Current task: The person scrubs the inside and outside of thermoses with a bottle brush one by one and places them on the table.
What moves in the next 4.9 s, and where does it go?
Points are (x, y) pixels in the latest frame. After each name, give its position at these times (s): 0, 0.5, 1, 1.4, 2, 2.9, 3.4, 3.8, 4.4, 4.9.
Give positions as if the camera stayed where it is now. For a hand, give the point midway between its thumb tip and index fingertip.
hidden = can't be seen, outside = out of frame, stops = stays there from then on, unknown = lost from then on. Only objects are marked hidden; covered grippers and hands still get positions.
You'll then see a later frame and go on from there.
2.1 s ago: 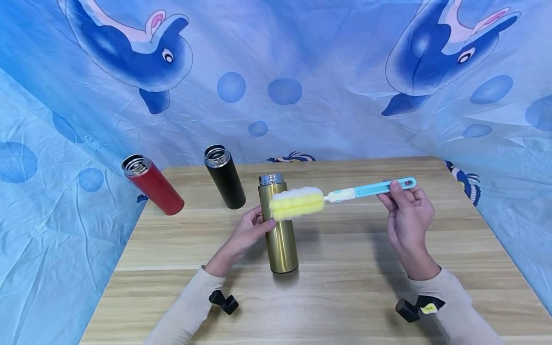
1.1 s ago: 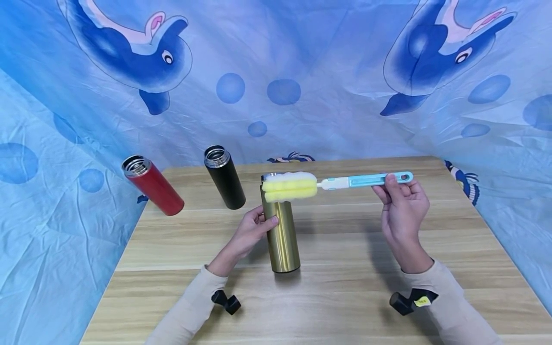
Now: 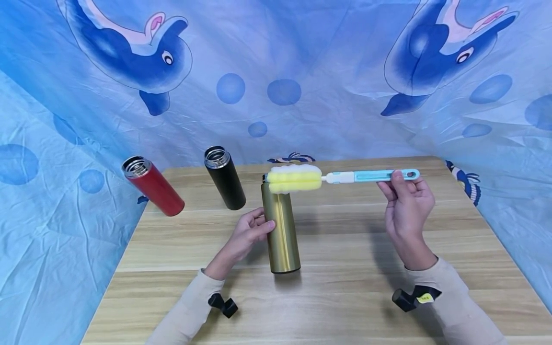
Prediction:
gold thermos: (280, 224) (279, 223) (276, 218) (274, 213) (272, 207) (277, 200) (277, 196) (278, 198) stops
sponge bottle brush with blue handle: (342, 177) (338, 184) (338, 196) (340, 205) (339, 219) (346, 238) (344, 238) (348, 237) (346, 239) (347, 243)
left hand: (272, 218) (270, 217) (266, 213) (264, 210) (262, 204) (267, 198) (266, 194) (267, 195) (266, 195) (265, 199)
right hand: (395, 172) (388, 176) (387, 187) (387, 195) (386, 207) (395, 218) (391, 226) stops

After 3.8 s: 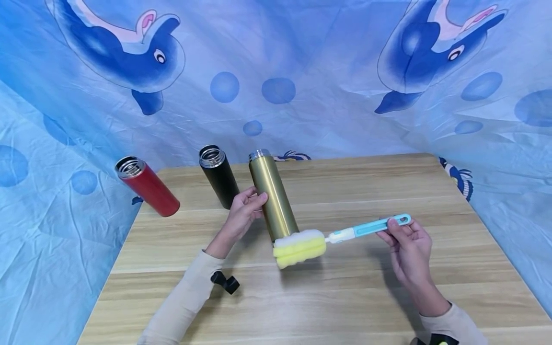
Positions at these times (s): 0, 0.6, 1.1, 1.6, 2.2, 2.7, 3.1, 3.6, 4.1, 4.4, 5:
gold thermos: (273, 196) (271, 196) (271, 200) (251, 202) (219, 200) (197, 194) (188, 186) (184, 181) stops
sponge bottle brush with blue handle: (343, 235) (341, 236) (343, 240) (351, 234) (359, 224) (367, 221) (369, 221) stops
left hand: (262, 194) (261, 194) (260, 197) (241, 202) (207, 204) (186, 198) (177, 188) (174, 183) stops
right hand: (390, 223) (388, 222) (389, 224) (398, 220) (410, 214) (417, 213) (419, 214) stops

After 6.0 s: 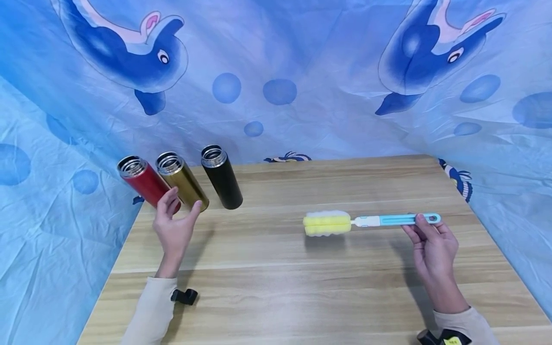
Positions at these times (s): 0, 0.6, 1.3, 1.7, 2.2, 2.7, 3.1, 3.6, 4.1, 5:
black thermos: (223, 177) (223, 177) (222, 177) (222, 177) (223, 179) (233, 185) (238, 190) (245, 203) (250, 211) (256, 218)
sponge bottle brush with blue handle: (370, 221) (369, 224) (370, 223) (368, 223) (371, 216) (369, 209) (371, 202) (374, 184) (377, 167) (360, 171)
left hand: (179, 196) (208, 185) (216, 179) (218, 181) (219, 181) (228, 189) (233, 193) (241, 205) (245, 214) (254, 221)
right hand: (418, 216) (418, 216) (422, 219) (418, 215) (419, 209) (417, 199) (422, 191) (430, 171) (437, 149) (417, 147)

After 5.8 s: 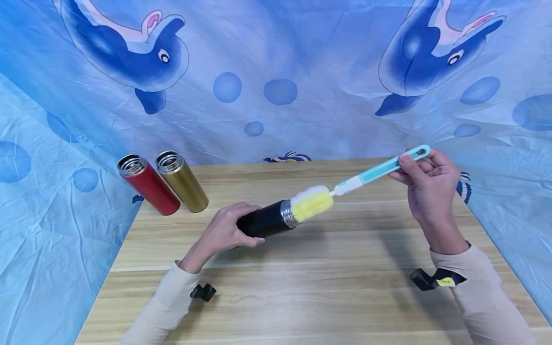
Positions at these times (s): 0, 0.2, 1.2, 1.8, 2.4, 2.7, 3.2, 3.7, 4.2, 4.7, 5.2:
black thermos: (262, 222) (263, 222) (267, 220) (271, 218) (269, 217) (269, 217) (271, 216) (269, 216) stops
sponge bottle brush with blue handle: (355, 181) (354, 180) (327, 192) (311, 200) (308, 202) (308, 203) (307, 201) (306, 202) (313, 201) (315, 199) (310, 201)
right hand: (403, 155) (401, 155) (370, 167) (349, 179) (343, 189) (344, 189) (333, 194) (334, 193) (354, 186) (357, 184) (349, 187)

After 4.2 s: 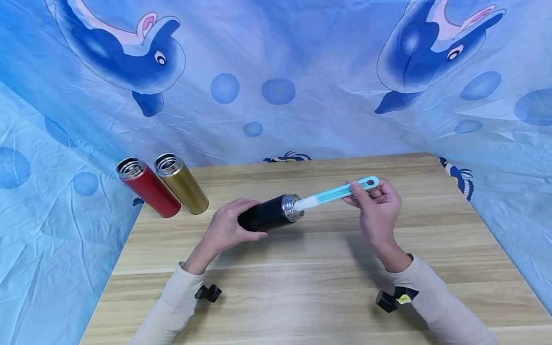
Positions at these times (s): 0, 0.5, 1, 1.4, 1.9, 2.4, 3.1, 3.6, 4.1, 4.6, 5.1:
black thermos: (264, 216) (265, 216) (266, 217) (266, 218) (266, 217) (265, 218) (263, 218) (261, 220) (258, 221) (257, 221) (254, 221)
sponge bottle brush with blue handle: (312, 201) (315, 199) (310, 202) (305, 203) (306, 205) (311, 203) (317, 201) (321, 201) (327, 200) (330, 200) (334, 198)
right hand: (353, 186) (357, 183) (349, 187) (341, 188) (339, 191) (351, 188) (361, 185) (367, 184) (374, 182) (379, 181) (384, 181)

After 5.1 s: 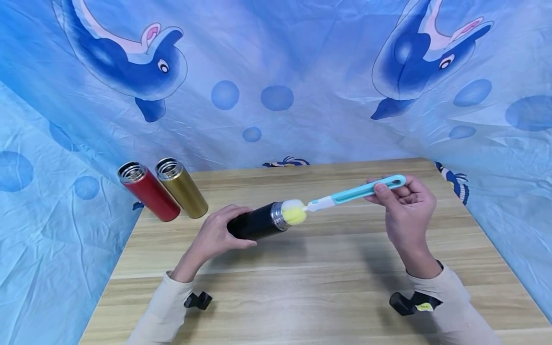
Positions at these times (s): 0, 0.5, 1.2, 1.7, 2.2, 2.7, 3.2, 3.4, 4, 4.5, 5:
black thermos: (253, 223) (250, 223) (246, 224) (240, 223) (244, 223) (246, 223) (248, 225) (250, 226) stops
sponge bottle brush with blue handle: (330, 200) (334, 199) (345, 193) (359, 188) (352, 201) (341, 201) (339, 199) (339, 197) (338, 190) (344, 189) (349, 189)
left hand: (249, 229) (246, 229) (244, 229) (236, 229) (240, 227) (243, 229) (244, 229) (245, 231) stops
right hand: (378, 183) (385, 180) (400, 177) (418, 175) (412, 181) (397, 183) (396, 180) (396, 180) (396, 178) (399, 181) (404, 182)

